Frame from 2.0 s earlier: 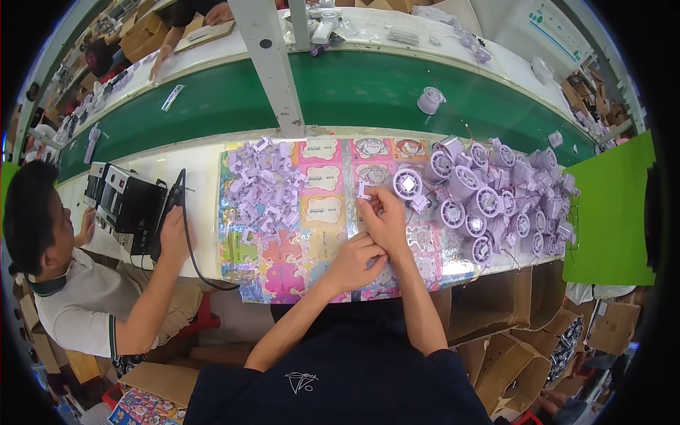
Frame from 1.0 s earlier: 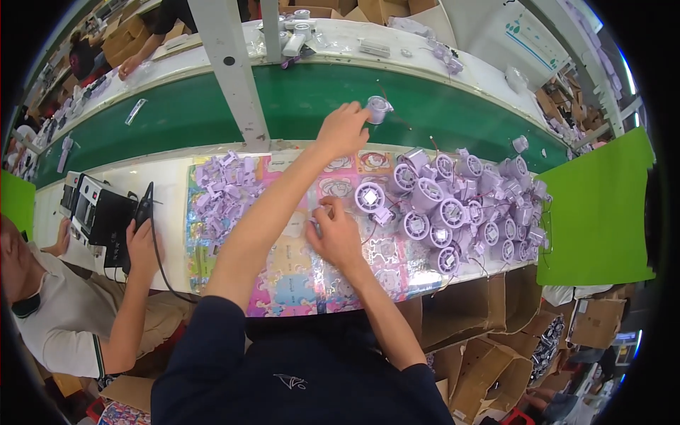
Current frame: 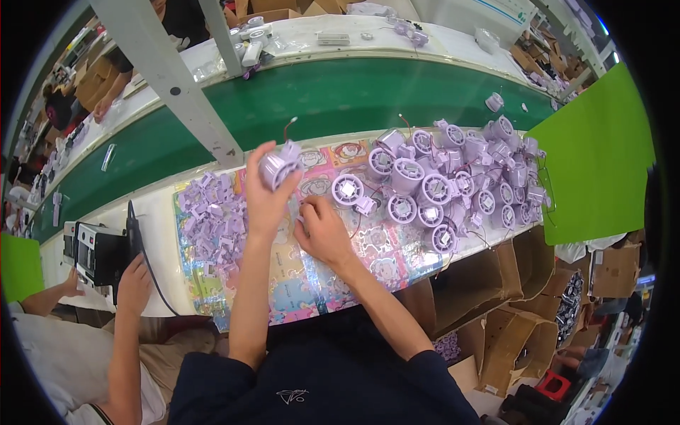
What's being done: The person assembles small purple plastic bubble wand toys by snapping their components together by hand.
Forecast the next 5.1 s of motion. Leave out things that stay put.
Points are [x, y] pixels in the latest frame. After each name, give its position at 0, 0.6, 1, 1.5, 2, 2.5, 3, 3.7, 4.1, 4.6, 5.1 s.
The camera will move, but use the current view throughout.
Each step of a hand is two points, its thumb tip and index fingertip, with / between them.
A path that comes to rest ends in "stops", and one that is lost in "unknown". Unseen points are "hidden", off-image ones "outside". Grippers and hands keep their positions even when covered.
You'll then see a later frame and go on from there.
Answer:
purple round toy head with wires: [278, 168] [298, 261] [310, 266] [328, 269] [328, 269] [333, 269] [323, 275] [320, 274] [318, 274] [330, 280] [450, 353]
small purple plastic clip: hidden [354, 236] [331, 241] [324, 244] [327, 244] [326, 248] [321, 256] [320, 263] [318, 259] [340, 281] hidden
left hand: [298, 169]/[274, 144] [317, 257]/[304, 233] [324, 264]/[315, 237] [321, 267]/[312, 240] [320, 268]/[312, 240] [322, 257]/[318, 248] [312, 258]/[311, 256] [308, 266]/[311, 260] [305, 261]/[307, 259] [300, 249]/[308, 249] [310, 255]/[314, 252]
right hand: [300, 223]/[304, 211] [355, 242]/[346, 229] [336, 240]/[332, 238] [330, 242]/[330, 237] [333, 245]/[328, 237] [332, 251]/[330, 242] [321, 264]/[320, 246] [314, 271]/[317, 259] [313, 266]/[317, 255] [331, 287]/[339, 277] [451, 355]/[454, 358]

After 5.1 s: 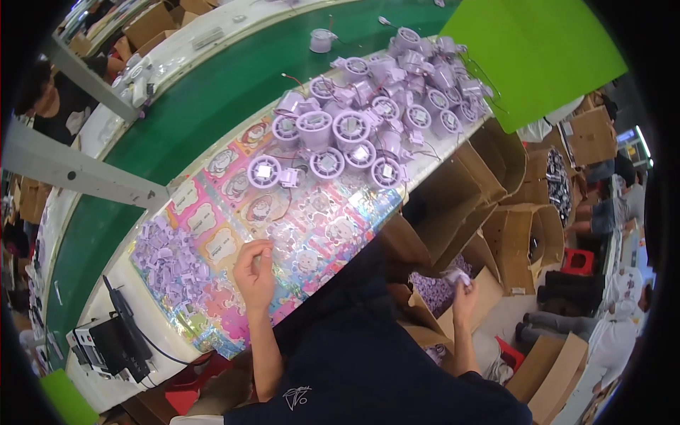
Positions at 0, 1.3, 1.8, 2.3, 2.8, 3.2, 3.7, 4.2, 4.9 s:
purple round toy head with wires: [321, 40] [321, 40] [321, 40] [321, 40] [321, 40] [321, 40] [321, 40] [249, 78] [215, 235]
small purple plastic clip: hidden hidden hidden hidden hidden [196, 220] [231, 213] [231, 217] [255, 208]
left hand: [267, 250]/[269, 246] [264, 251]/[266, 246] [268, 250]/[270, 245] [286, 249]/[282, 247] [283, 257]/[275, 245] [272, 254]/[268, 249] [247, 102]/[238, 85] [255, 85]/[255, 74] [233, 228]/[220, 210]
right hand: [460, 279]/[464, 280] [418, 351]/[417, 353] [367, 244]/[367, 240] [201, 263]/[188, 253] [194, 253]/[187, 246] [197, 228]/[200, 218] [240, 226]/[239, 216] [238, 226]/[237, 213] [251, 215]/[257, 205]

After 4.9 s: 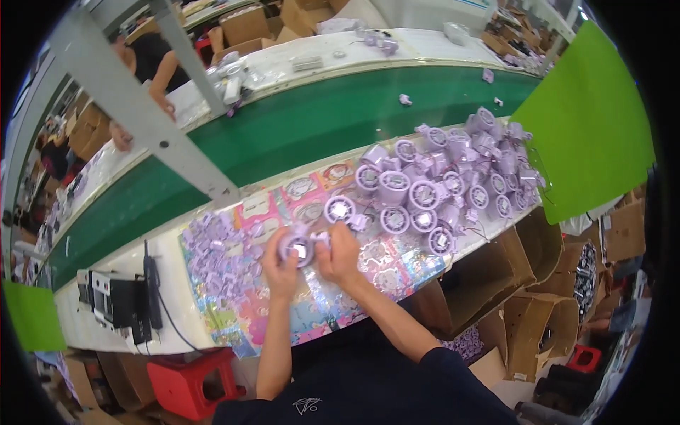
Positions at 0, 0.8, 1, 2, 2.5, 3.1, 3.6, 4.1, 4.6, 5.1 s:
purple round toy head with wires: [296, 250] [294, 276] [302, 283] [287, 291] [469, 339] hidden hidden hidden hidden hidden
small purple plastic clip: [321, 237] [314, 248] [315, 251] [305, 280] hidden hidden hidden hidden hidden hidden
left hand: [295, 246]/[287, 227] [298, 268]/[301, 245] [305, 259]/[305, 250] [288, 277]/[305, 269] [315, 267]/[319, 263] [303, 267]/[307, 263] [301, 268]/[305, 265] [316, 272]/[318, 266] stops
right hand: [315, 241]/[323, 234] [309, 253]/[311, 246] [310, 259]/[311, 253] [305, 290]/[315, 279] [473, 337]/[483, 336] outside [422, 420]/[424, 421] [357, 270]/[357, 263] [255, 254]/[250, 244] [252, 240]/[251, 233]

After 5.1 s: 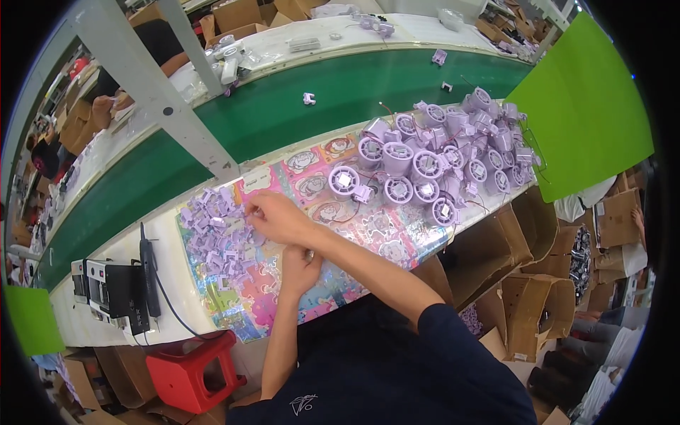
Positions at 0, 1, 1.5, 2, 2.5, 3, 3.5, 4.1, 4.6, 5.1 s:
purple round toy head with wires: [343, 180] [343, 180] [343, 180] [343, 180] [343, 180] [343, 180] [343, 180] [343, 180] [339, 191] [335, 202]
purple toy handle shell: [439, 57] [439, 57] [439, 57] [439, 57] [439, 57] [439, 57] [380, 68] [288, 161] [315, 259] [314, 270]
left hand: [320, 249]/[320, 240] [318, 258]/[317, 252] [319, 255]/[319, 250] [321, 245]/[320, 243] [321, 244]/[320, 242] [320, 252]/[318, 248] [317, 254]/[316, 250] [320, 254]/[306, 232] [322, 273]/[308, 237] [322, 283]/[307, 251]
right hand: [252, 217]/[250, 210] [388, 79]/[389, 76] [421, 98]/[418, 89] [335, 140]/[317, 134] [268, 164]/[262, 160] [415, 87]/[409, 74] [391, 81]/[392, 81] [336, 174]/[335, 170] [348, 200]/[324, 194] [346, 214]/[325, 189]

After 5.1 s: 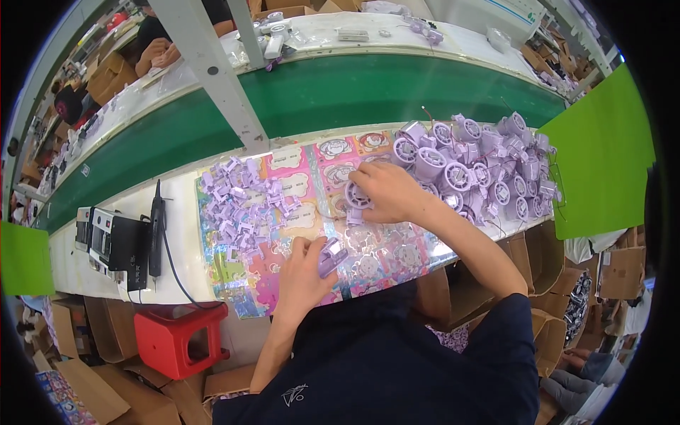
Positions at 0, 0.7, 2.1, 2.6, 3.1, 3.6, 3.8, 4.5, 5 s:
purple round toy head with wires: [360, 194] [355, 225] [299, 80] [335, 92] [235, 170] [176, 188] stops
purple toy handle shell: [331, 257] [322, 254] [294, 104] [321, 125] [223, 210] [185, 222] stops
left hand: [331, 272]/[323, 237] [341, 261]/[326, 232] [297, 96]/[287, 102] [328, 110]/[325, 118] [231, 198]/[229, 192] [183, 210]/[176, 214] [182, 211]/[178, 215] [348, 205]/[348, 203] [354, 218]/[353, 215]
right hand: [368, 208]/[352, 179] [355, 246]/[356, 205] [350, 225]/[354, 220] [352, 224]/[359, 219] [357, 221]/[360, 216] [357, 221]/[361, 216] stops

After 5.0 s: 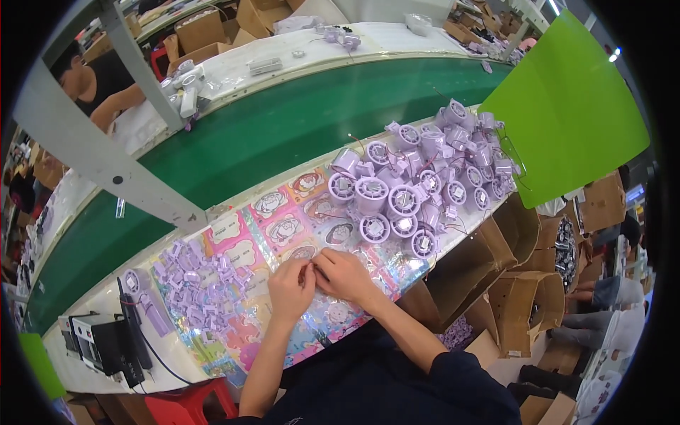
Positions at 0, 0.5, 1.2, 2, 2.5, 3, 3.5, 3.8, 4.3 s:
small purple plastic clip: hidden hidden hidden hidden hidden hidden [224, 263] [224, 263] [314, 258]
left hand: [310, 266]/[308, 263] [321, 271]/[319, 272] [318, 274]/[316, 274] [312, 267]/[310, 266] [313, 266]/[311, 266] [313, 263]/[309, 263] [300, 270]/[297, 269] [249, 276]/[236, 262] [314, 262]/[311, 254]
right hand: [312, 272]/[319, 265] [386, 342]/[393, 329] [359, 375]/[378, 353] [374, 368]/[380, 363] [392, 337]/[395, 340] [370, 291]/[374, 289] [338, 271]/[339, 268] stops

